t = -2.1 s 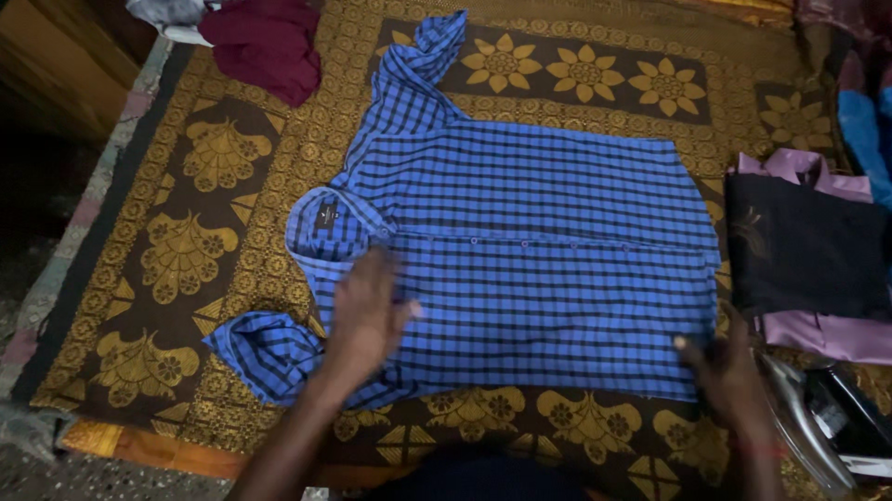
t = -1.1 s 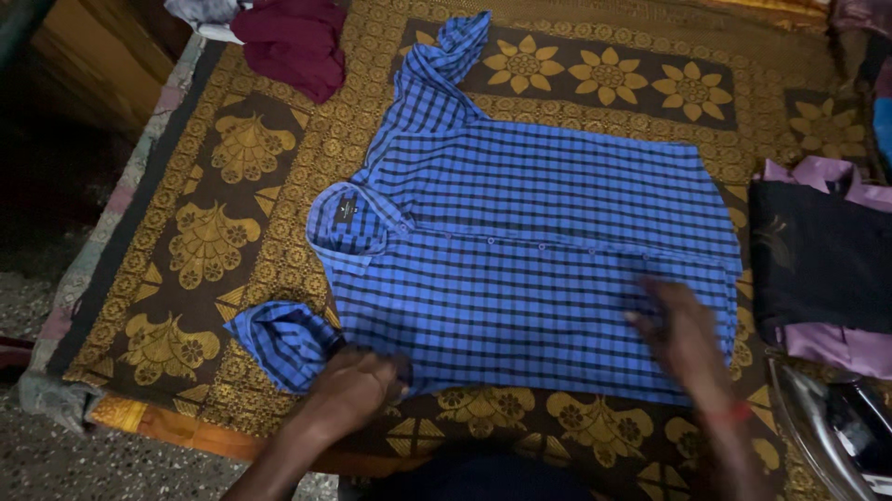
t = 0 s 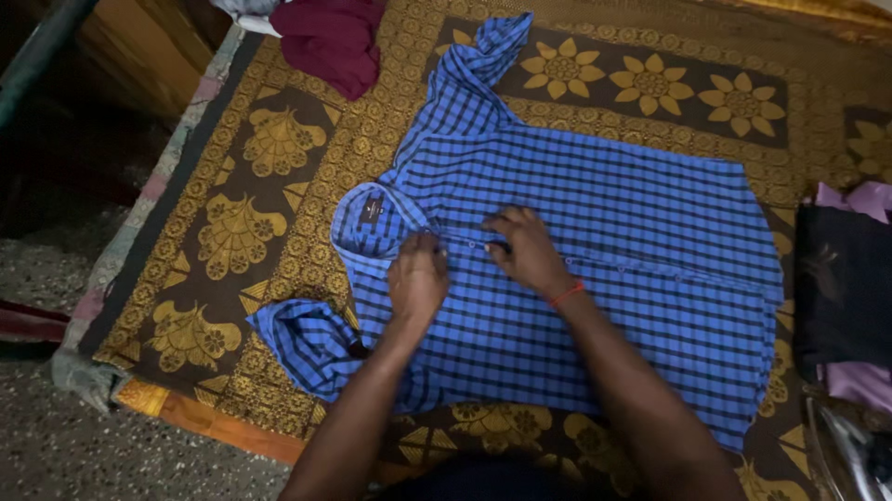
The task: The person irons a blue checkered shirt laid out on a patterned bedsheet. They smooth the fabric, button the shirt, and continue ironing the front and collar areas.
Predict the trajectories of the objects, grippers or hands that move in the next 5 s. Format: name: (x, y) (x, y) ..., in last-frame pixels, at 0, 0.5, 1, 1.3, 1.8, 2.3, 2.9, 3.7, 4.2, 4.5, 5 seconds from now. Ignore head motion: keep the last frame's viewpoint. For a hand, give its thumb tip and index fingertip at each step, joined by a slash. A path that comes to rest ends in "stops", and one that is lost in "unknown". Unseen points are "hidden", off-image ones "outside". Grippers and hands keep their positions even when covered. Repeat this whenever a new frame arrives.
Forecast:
left hand: (440, 254)/(435, 246) (429, 228)/(397, 181) (413, 231)/(411, 191) (411, 232)/(411, 199) (414, 231)/(418, 210) (415, 231)/(420, 213) (416, 230)/(420, 209) (413, 230)/(417, 205) (410, 233)/(419, 209) (414, 226)/(423, 208) (417, 224)/(427, 207)
right hand: (489, 252)/(483, 227) (478, 244)/(470, 230) (491, 221)/(484, 222) (493, 220)/(486, 221) (466, 254)/(457, 232) (481, 242)/(471, 241) (484, 246)/(473, 244) (550, 240)/(539, 225) (616, 256)/(610, 235) (648, 246)/(643, 232) (702, 259)/(695, 248)

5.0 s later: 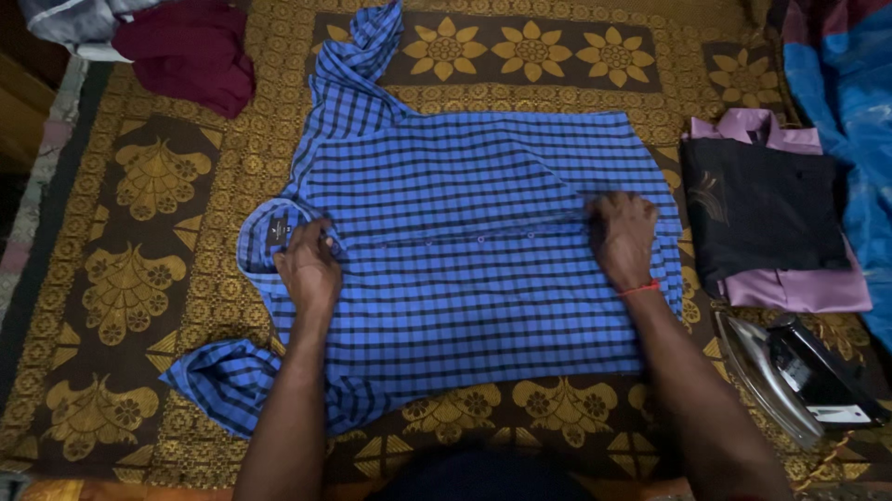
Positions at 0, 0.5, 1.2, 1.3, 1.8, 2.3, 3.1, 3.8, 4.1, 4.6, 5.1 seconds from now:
blue checkered shirt: (463, 238) (462, 242) (463, 246) (465, 243) (471, 240) (452, 247) stops
left hand: (322, 242)/(329, 222) (326, 239)/(330, 223) (338, 236)/(300, 204) (338, 233)/(307, 197) (320, 238)/(299, 199) (324, 258)/(301, 212) (315, 243)/(301, 217) (332, 245)/(330, 239) (330, 244)/(331, 237) (330, 243)/(332, 234) (334, 244)/(338, 241)
right hand: (597, 216)/(589, 208) (654, 224)/(653, 213) (666, 212)/(686, 201) (653, 224)/(679, 198) (607, 217)/(609, 214) (341, 257)/(336, 246) (343, 240)/(337, 239) (338, 243)/(338, 241) (337, 242)/(337, 239) (340, 244)/(339, 239) (351, 238)/(349, 240)

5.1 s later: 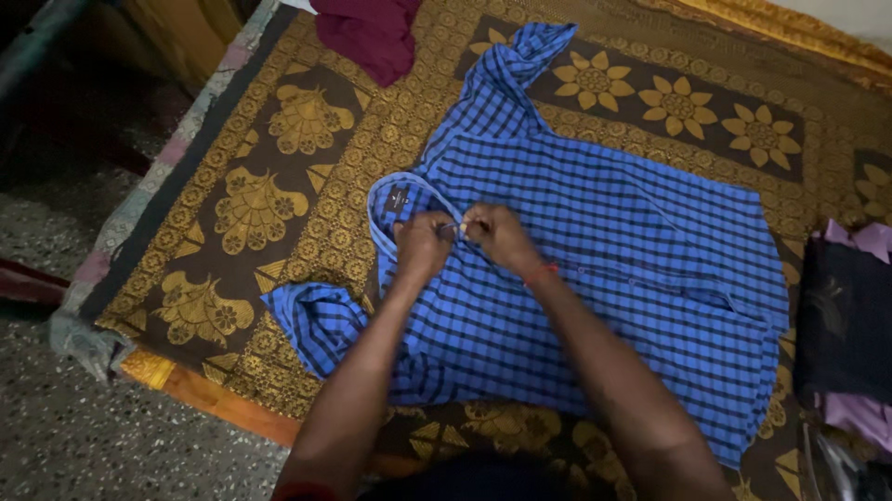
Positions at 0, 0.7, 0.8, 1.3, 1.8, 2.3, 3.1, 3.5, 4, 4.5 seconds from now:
blue checkered shirt: (564, 270) (560, 265) (561, 264) (574, 267) (568, 269) (576, 268) (596, 273) stops
left hand: (450, 229)/(455, 227) (448, 231)/(453, 229) (455, 241)/(464, 233) (472, 231)/(458, 232) (435, 204)/(430, 205) (436, 199)/(426, 199) (448, 252)/(436, 239) (444, 264)/(431, 246) (418, 231)/(400, 224) (638, 285)/(637, 270)
right hand: (467, 228)/(464, 229) (471, 222)/(467, 223) (470, 217)/(466, 215) (485, 216)/(483, 208) (780, 322)/(798, 330) (794, 326)/(812, 329) (776, 421)/(812, 401) (791, 434)/(818, 413) (811, 446)/(795, 411) (758, 322)/(755, 316)

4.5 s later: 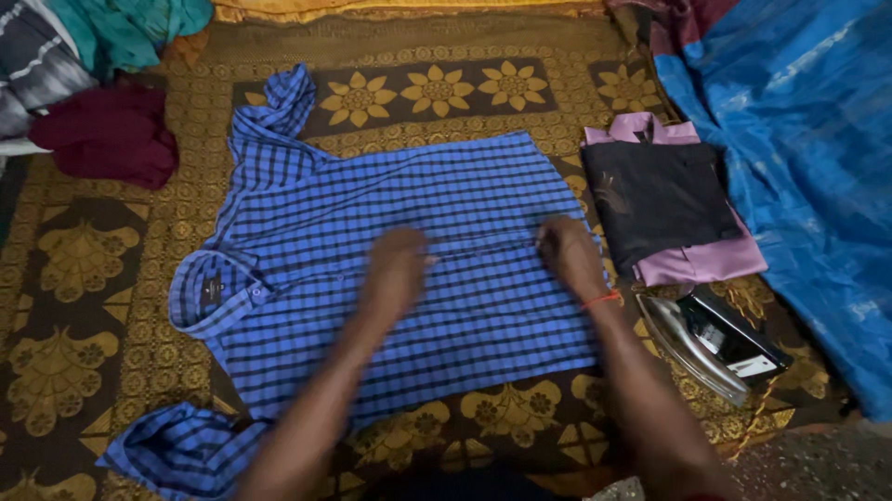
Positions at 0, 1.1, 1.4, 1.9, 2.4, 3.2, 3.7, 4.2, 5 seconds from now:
left hand: (436, 261)/(429, 249) (511, 225)/(514, 226) (513, 222)/(515, 225) (515, 222)/(517, 224) (519, 228)/(517, 227) (517, 232)/(515, 228) (512, 227)/(514, 226) (523, 235)/(520, 228) (461, 251)/(460, 236)
right hand: (547, 242)/(543, 238) (528, 235)/(530, 230) (523, 232)/(524, 226) (529, 232)/(528, 231) (529, 232)/(529, 232) (534, 236)/(531, 230) (530, 239)/(530, 231) (528, 240)/(528, 233) (487, 248)/(477, 237)

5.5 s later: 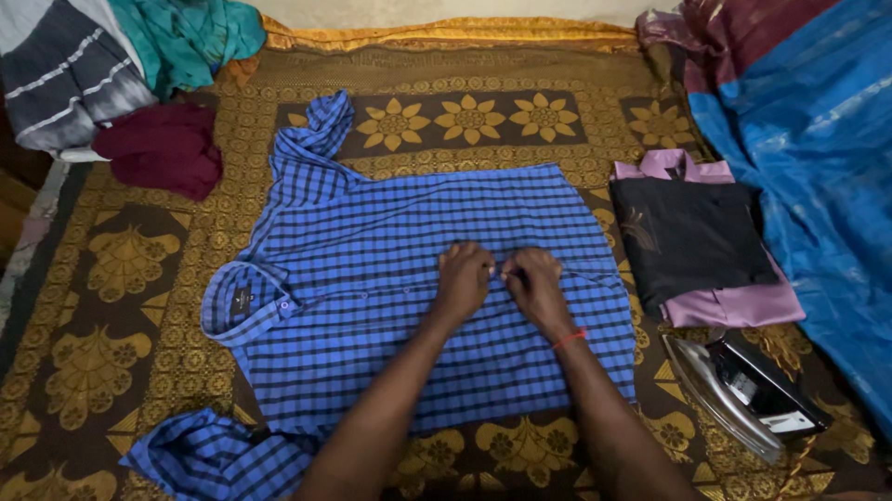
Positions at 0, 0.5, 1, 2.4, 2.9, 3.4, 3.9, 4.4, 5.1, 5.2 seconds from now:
left hand: (489, 269)/(491, 267) (486, 259)/(493, 257) (488, 261)/(494, 264) (491, 270)/(492, 269) (488, 269)/(496, 262) (489, 275)/(493, 270) (431, 275)/(437, 270) (438, 274)/(445, 272) (444, 269)/(446, 268) (446, 267)/(446, 267)
right hand: (508, 279)/(507, 274) (500, 281)/(504, 273) (501, 277)/(502, 269) (497, 276)/(501, 272) (499, 275)/(503, 269) (503, 278)/(501, 270) (492, 283)/(486, 266) (450, 291)/(449, 283) (451, 282)/(449, 276) (450, 282)/(449, 275)

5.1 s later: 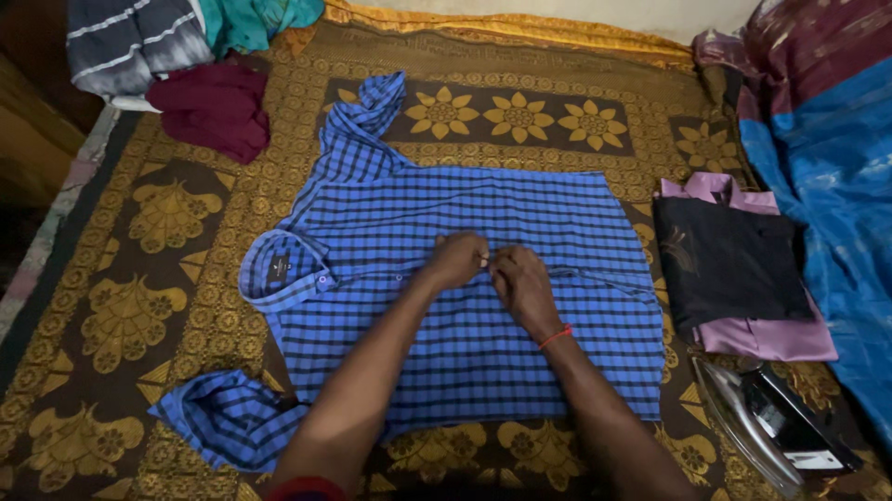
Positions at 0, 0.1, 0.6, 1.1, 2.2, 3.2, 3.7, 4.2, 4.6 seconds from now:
left hand: (481, 262)/(482, 262) (483, 261)/(482, 260) (479, 260)/(481, 264) (483, 267)/(483, 264) (482, 269)/(483, 273) (419, 267)/(425, 261) (412, 267)/(421, 263) (423, 265)/(426, 262) (424, 259)/(431, 261)
right hand: (493, 275)/(493, 270) (493, 275)/(492, 268) (491, 271)/(494, 268) (495, 275)/(493, 273) (493, 273)/(496, 265) (453, 276)/(451, 261) (438, 269)/(437, 261) (428, 280)/(429, 265) (435, 277)/(434, 270)

